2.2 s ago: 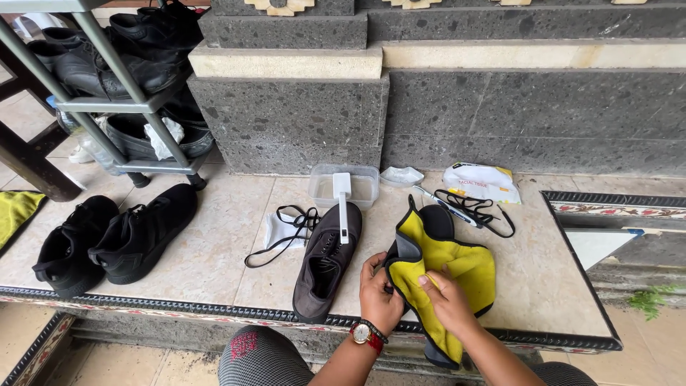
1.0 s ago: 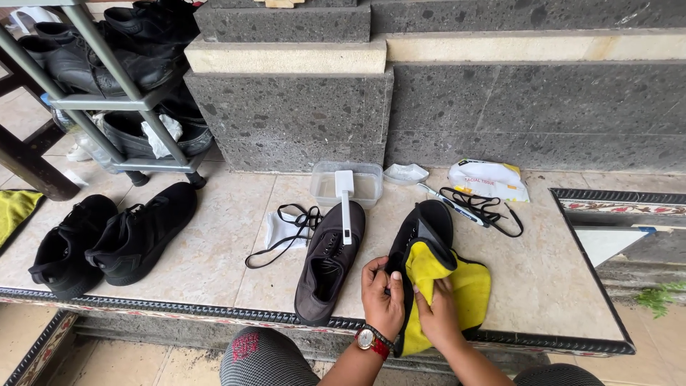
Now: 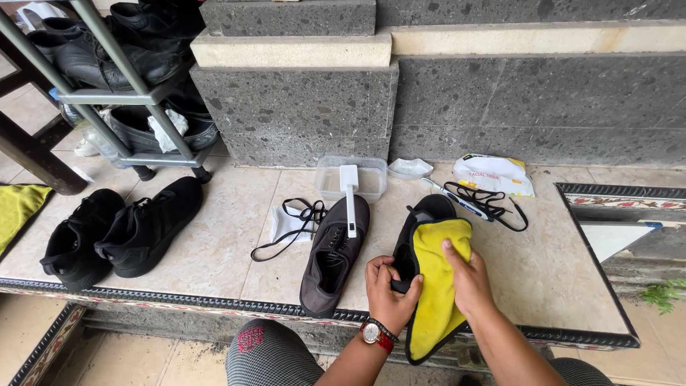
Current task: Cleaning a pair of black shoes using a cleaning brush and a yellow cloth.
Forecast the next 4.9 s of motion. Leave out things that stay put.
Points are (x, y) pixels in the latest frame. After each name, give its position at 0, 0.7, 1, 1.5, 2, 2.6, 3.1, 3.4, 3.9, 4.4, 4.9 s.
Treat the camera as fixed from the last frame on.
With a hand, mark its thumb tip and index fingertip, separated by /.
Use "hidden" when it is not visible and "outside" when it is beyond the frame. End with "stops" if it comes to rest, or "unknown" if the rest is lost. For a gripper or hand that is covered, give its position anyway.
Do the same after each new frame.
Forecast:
yellow and grey cleaning cloth: (437, 279) (438, 258) (435, 255) (437, 262) (436, 265) (436, 264) (430, 266) stops
left hand: (417, 277)/(397, 280) (413, 277)/(403, 282) (414, 276)/(402, 280) (411, 275)/(404, 281) (408, 280)/(401, 281) (409, 282)/(394, 276) (410, 281)/(391, 276) (404, 275)/(397, 280) (401, 271)/(395, 278) stops
right hand: (446, 242)/(444, 252) (374, 233)/(382, 242) (385, 216)/(411, 236) (385, 222)/(399, 244) (382, 233)/(396, 254) (381, 240)/(398, 262) (400, 263)/(401, 266) (419, 273)/(397, 260) (407, 270)/(390, 256) (406, 271)/(394, 236) (379, 241)/(405, 259)

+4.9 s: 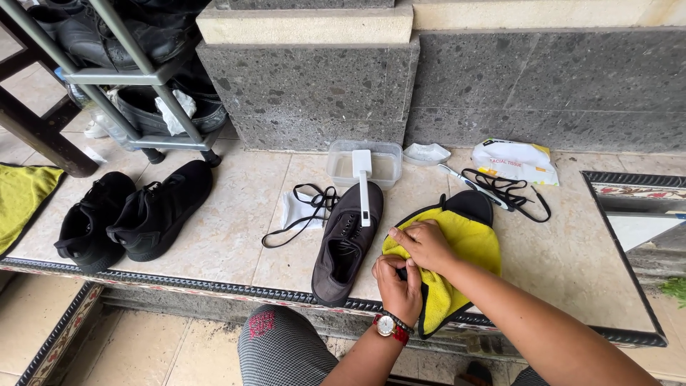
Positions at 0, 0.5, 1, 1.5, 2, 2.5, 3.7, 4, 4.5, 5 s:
yellow and grey cleaning cloth: (446, 261) (447, 262) (445, 264) (467, 246) (466, 256) (474, 289) (491, 271) (481, 283) (483, 279) (471, 289)
left hand: (410, 261)/(404, 268) (409, 263)/(405, 270) (409, 263)/(404, 270) (403, 261)/(398, 268) (401, 256)/(396, 262) (430, 269)/(421, 272) (434, 241)/(435, 231) (431, 240)/(429, 234) stops
right hand: (389, 230)/(415, 249) (386, 233)/(408, 255) (398, 233)/(402, 238) (506, 202)/(488, 205) (499, 226)/(484, 226) (437, 266)/(441, 264) (537, 245)/(524, 233) (437, 244)/(443, 232) (494, 241)/(494, 231) (479, 237)/(516, 222)

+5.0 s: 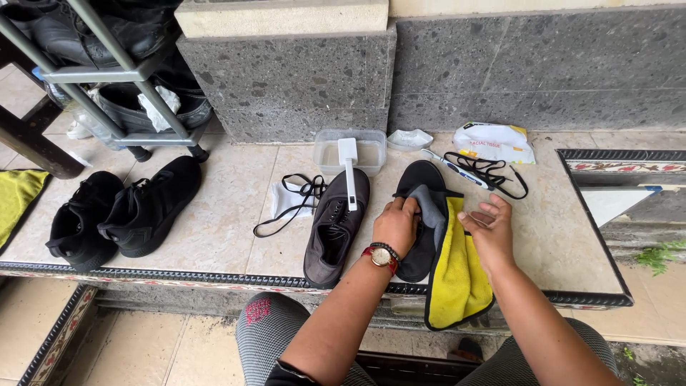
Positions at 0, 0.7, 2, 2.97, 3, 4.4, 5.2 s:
yellow and grey cleaning cloth: (456, 263) (485, 239) (475, 234) (477, 238) (477, 238) (481, 242) (483, 249)
right hand: (461, 214)/(495, 198) (550, 200)/(549, 205) (424, 208)/(425, 220) (420, 211)/(414, 210) (420, 212)/(413, 211) (431, 215)/(430, 217) (437, 236)/(435, 240)

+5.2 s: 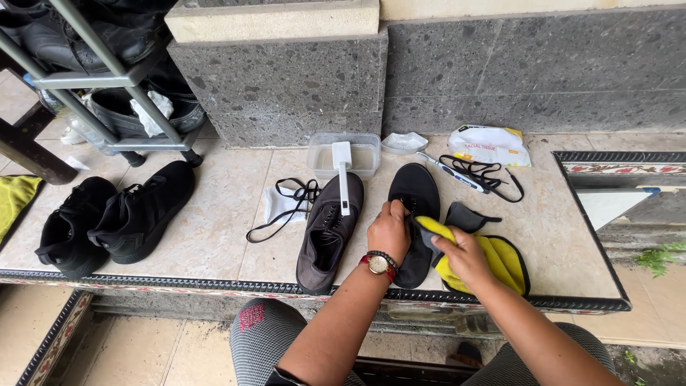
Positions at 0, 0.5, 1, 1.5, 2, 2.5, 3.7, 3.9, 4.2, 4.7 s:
yellow and grey cleaning cloth: (479, 253) (472, 243) (471, 248) (473, 253) (477, 256) (470, 261) (456, 269) (458, 267) (460, 242) (426, 253)
black canvas shoe without laces: (412, 225) (411, 226) (411, 225) (410, 223) (409, 226) (410, 223) (407, 227) (407, 224) (403, 223) (397, 222)
left hand: (405, 222)/(403, 216) (407, 223)/(403, 218) (400, 222)/(398, 217) (403, 222)/(401, 216) (413, 266)/(397, 255) (413, 250)/(411, 258) (391, 259)/(393, 266) (398, 259)/(394, 263) (394, 246)/(385, 249) (390, 261)/(388, 266)
right hand: (433, 240)/(431, 245) (427, 224)/(428, 229) (418, 241)/(416, 236) (421, 254)/(420, 262) (489, 238)/(473, 237) (422, 255)/(430, 236) (402, 264)/(401, 252) (405, 254)/(405, 249) (471, 207)/(470, 209) (389, 242)/(376, 245)

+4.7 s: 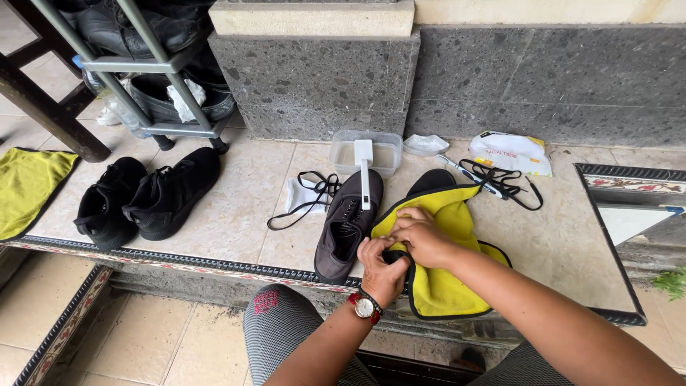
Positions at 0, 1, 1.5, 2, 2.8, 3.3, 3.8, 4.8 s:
black canvas shoe without laces: (416, 220) (420, 226) (423, 229) (427, 225) (431, 233) (427, 235) (426, 234) (417, 226)
left hand: (407, 258)/(405, 262) (402, 253)/(385, 242) (396, 261)/(397, 233) (399, 257)/(399, 242) (408, 221)/(403, 217) (409, 218)/(417, 211) (417, 215)/(427, 205) (443, 208)/(443, 164)
right hand: (405, 240)/(392, 242) (399, 248)/(389, 246) (404, 230)/(401, 224) (413, 226)/(414, 213) (420, 229)/(418, 209) (442, 216)/(438, 208) (445, 213)/(439, 206) (452, 195)/(467, 169)

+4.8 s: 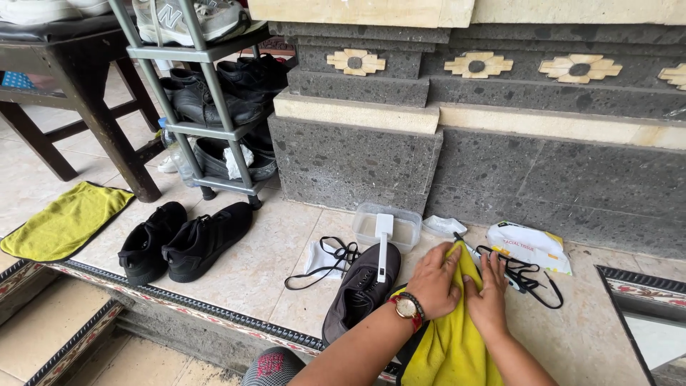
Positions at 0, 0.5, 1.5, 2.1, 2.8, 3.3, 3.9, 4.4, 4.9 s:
black canvas shoe without laces: (431, 303) (432, 308) (435, 313) stops
left hand: (457, 288)/(459, 246) (443, 286)/(431, 273) (460, 283)/(462, 264) (468, 288)/(470, 271) (459, 282)/(457, 279) (466, 286)/(458, 285) (444, 292)/(445, 282) (438, 294)/(432, 275) (430, 303)/(418, 293)
right hand: (468, 277)/(483, 253) (455, 280)/(462, 257) (468, 281)/(471, 260) (477, 278)/(481, 264) (475, 274)/(476, 265) (478, 273)/(481, 264) (478, 272)/(477, 264) stops

